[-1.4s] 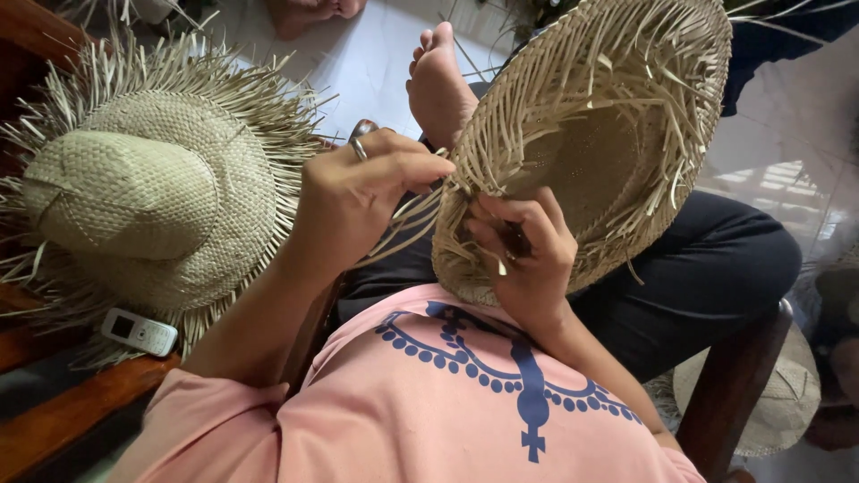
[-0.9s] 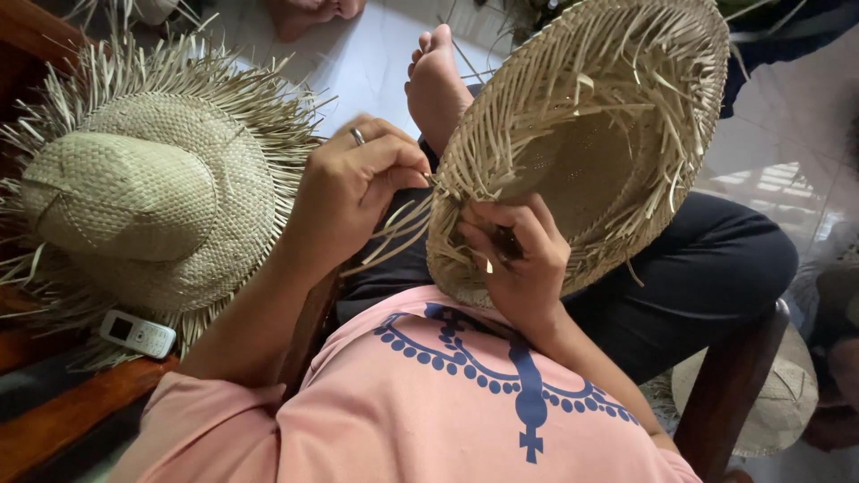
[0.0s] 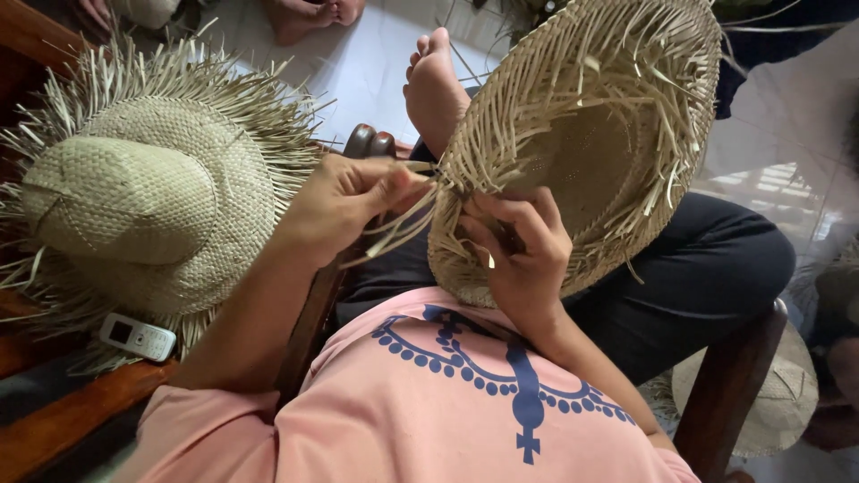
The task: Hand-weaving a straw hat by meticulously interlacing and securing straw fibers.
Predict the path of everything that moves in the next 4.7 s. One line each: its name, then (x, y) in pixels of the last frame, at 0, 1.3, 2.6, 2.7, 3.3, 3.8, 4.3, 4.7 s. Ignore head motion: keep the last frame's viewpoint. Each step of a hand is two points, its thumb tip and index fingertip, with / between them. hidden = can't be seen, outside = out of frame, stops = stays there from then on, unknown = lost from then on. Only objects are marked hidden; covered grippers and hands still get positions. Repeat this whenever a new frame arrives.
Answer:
small metal weaving awl with wooden handle: (470, 203) hidden (516, 222) (515, 219) (478, 211) (473, 205) stops
left hand: (421, 174)/(427, 206) (440, 163)/(450, 155) (442, 188)/(455, 192) (449, 194)/(457, 191) (444, 188)/(462, 188) (448, 191)/(459, 191) (440, 187)/(457, 188) (443, 185)/(457, 185)
right hand: (472, 215)/(481, 196) (518, 278)/(504, 253) (472, 211)/(480, 214) (473, 210)/(484, 214) (498, 237)/(486, 211) (497, 236)/(484, 214) (491, 231)/(484, 215) (478, 232)/(479, 209)

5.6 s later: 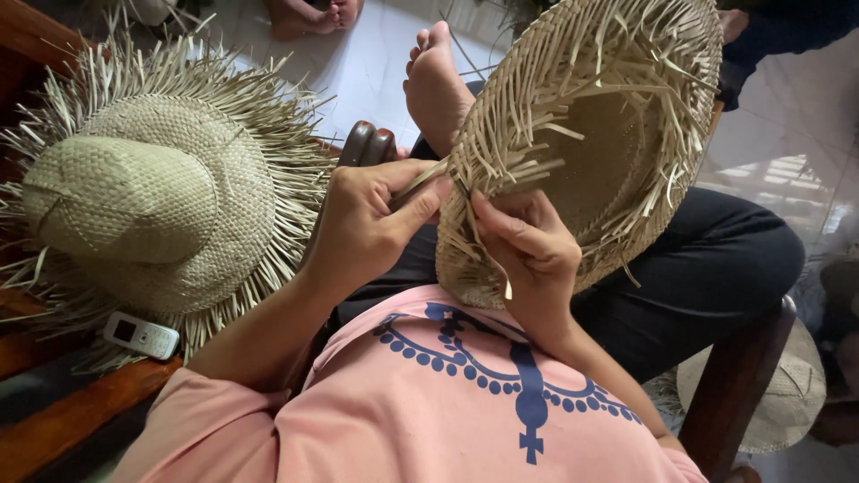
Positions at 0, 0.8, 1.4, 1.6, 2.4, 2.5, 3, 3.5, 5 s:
left hand: (451, 176)/(469, 172) (443, 178)/(461, 188) (445, 184)/(460, 196) (449, 185)/(464, 193) (448, 188)/(462, 199) (450, 193)/(462, 199) (428, 185)/(444, 190) (426, 174)/(424, 166) (440, 172)/(438, 178)
right hand: (481, 225)/(476, 199) (491, 214)/(484, 204) (500, 217)/(487, 205) (500, 214)/(487, 202) (487, 206)/(480, 195) (482, 202)/(474, 191) (479, 219)/(477, 196) stops

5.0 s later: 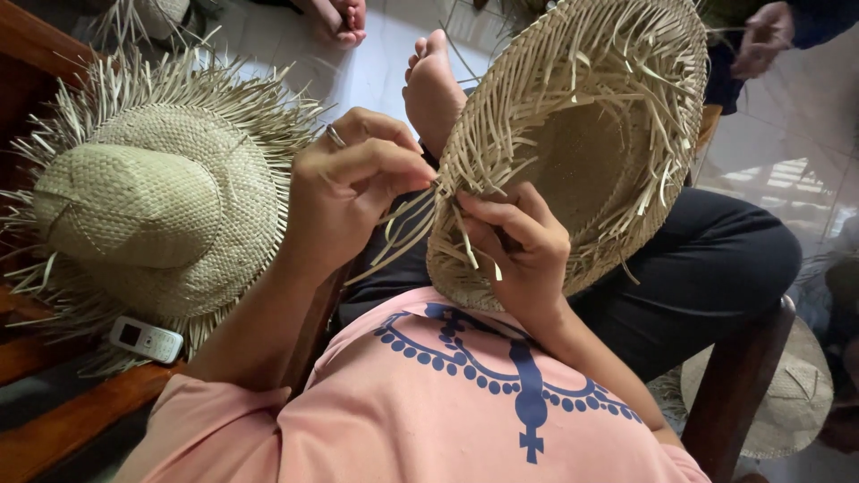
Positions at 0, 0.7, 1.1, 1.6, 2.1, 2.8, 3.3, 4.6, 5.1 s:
small metal weaving awl with wooden handle: (459, 201) (461, 208) (458, 198) (455, 204) (468, 218) (512, 219) (519, 243) (485, 215) (477, 200)
left hand: (433, 171)/(431, 176) (422, 165)/(422, 173) (403, 165)/(414, 194) (436, 182)/(444, 181) (442, 175)/(452, 168) (445, 192)/(459, 173) (424, 170)/(442, 161) (448, 168)/(460, 167) (447, 171)/(459, 169)
right hand: (468, 214)/(464, 197) (470, 222)/(470, 205) (466, 219)/(476, 196) (478, 232)/(466, 201) (499, 266)/(478, 230) (531, 230)/(529, 190) (496, 243)/(487, 219) (492, 240)/(506, 203) (496, 231)/(494, 209)

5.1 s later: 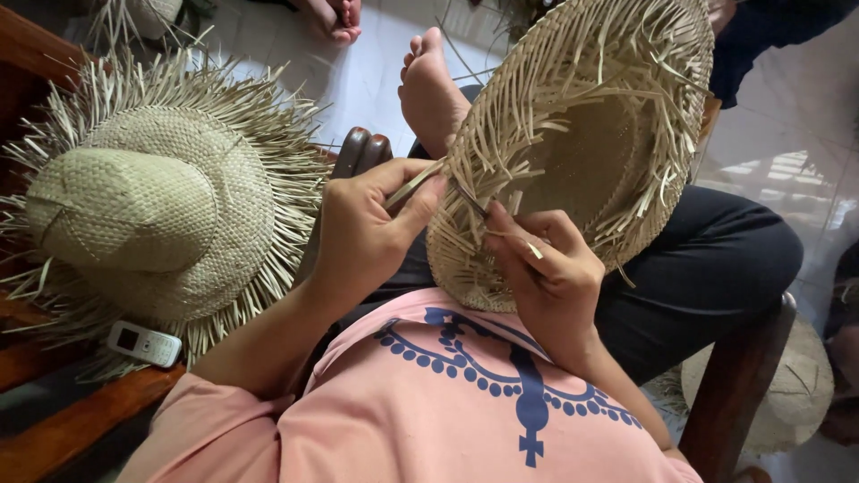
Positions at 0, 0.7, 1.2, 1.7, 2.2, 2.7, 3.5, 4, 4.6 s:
left hand: (443, 174)/(455, 172) (438, 172)/(451, 178) (439, 173)/(452, 180) (436, 167)/(447, 178) (447, 175)/(464, 182) (418, 185)/(442, 189) (427, 179)/(431, 166) (426, 173)/(427, 148) (420, 145)/(425, 158)
right hand: (494, 234)/(491, 212) (485, 228)/(490, 205) (470, 228)/(484, 219) (477, 223)/(483, 218) (468, 216)/(485, 197) (474, 225)/(487, 210) (470, 228)/(483, 217) (469, 231)/(480, 223) (460, 233)/(478, 205)

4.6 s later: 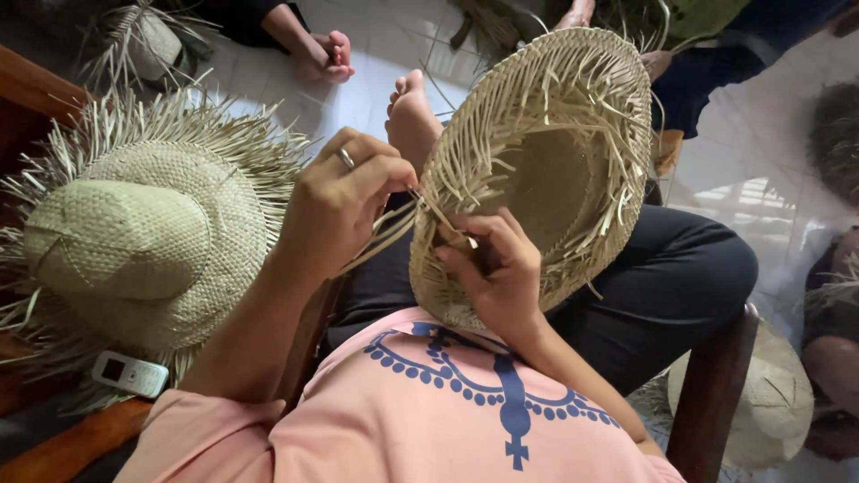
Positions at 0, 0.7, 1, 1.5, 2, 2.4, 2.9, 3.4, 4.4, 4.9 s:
small metal weaving awl with wooden handle: (450, 231) (444, 218) (443, 219) (445, 223) (454, 239) (466, 242) (484, 220) (505, 193) (501, 201) (457, 220)
left hand: (405, 169)/(409, 181) (419, 194)/(419, 179) (420, 190)/(424, 188) (418, 179)/(423, 175) (423, 179)/(426, 171) (419, 184)/(425, 177) (422, 192)/(434, 178) (419, 194)/(437, 193) (423, 199)/(436, 198) (422, 190)/(439, 191)
right hand: (443, 248)/(458, 223) (451, 241)/(455, 215) (464, 260)/(453, 223) (473, 271)/(457, 230) (479, 282)/(462, 243) (470, 268)/(467, 232) (478, 244)/(479, 209) (451, 217)/(487, 252) (451, 203)/(461, 201) (475, 246)/(468, 235)

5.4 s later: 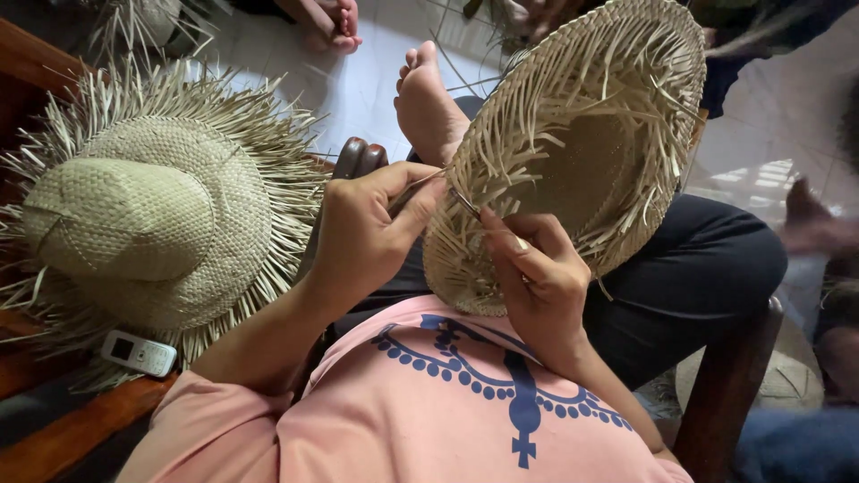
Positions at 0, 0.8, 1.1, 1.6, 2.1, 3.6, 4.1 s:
right hand: (493, 237)/(479, 223) (495, 237)/(483, 238) (490, 235)/(484, 216) (489, 235)/(482, 224) (497, 228)/(483, 225) (483, 226)/(481, 209) (502, 218)/(480, 212)

